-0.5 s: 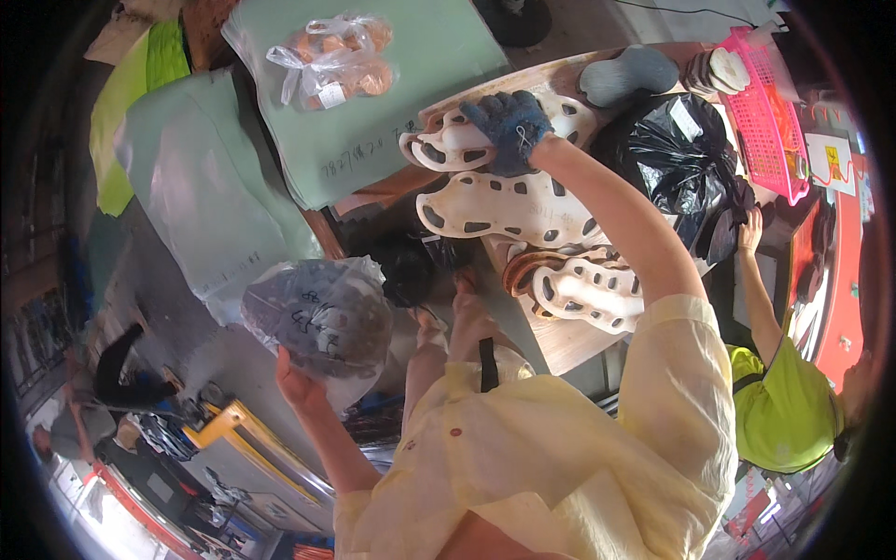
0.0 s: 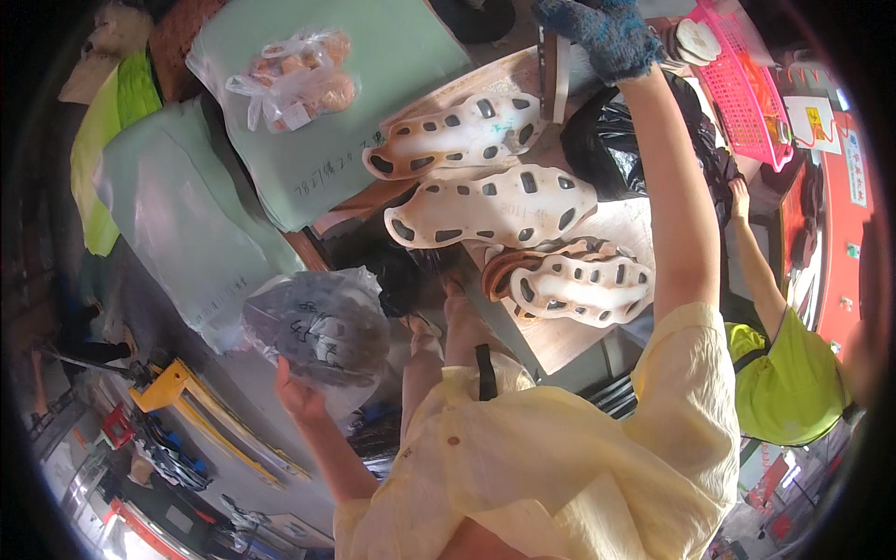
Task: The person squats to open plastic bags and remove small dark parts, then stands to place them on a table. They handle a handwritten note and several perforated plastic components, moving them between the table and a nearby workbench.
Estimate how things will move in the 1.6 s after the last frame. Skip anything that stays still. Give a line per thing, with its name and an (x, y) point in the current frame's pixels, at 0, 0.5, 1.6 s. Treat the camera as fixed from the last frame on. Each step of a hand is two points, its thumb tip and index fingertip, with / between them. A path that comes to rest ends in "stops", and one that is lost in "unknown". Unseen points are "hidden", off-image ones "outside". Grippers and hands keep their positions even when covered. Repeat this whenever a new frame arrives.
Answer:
clear plastic bag of dark parts: (316, 328) (320, 326) (326, 346)
white perforated shoe-shaped component: (553, 59) (541, 78) (447, 134)
left hand: (279, 357)/(287, 337) (281, 354)/(290, 335) (282, 378)/(291, 354)
right hand: (536, 13)/outside (541, 113)/(557, 32) (446, 150)/(424, 120)

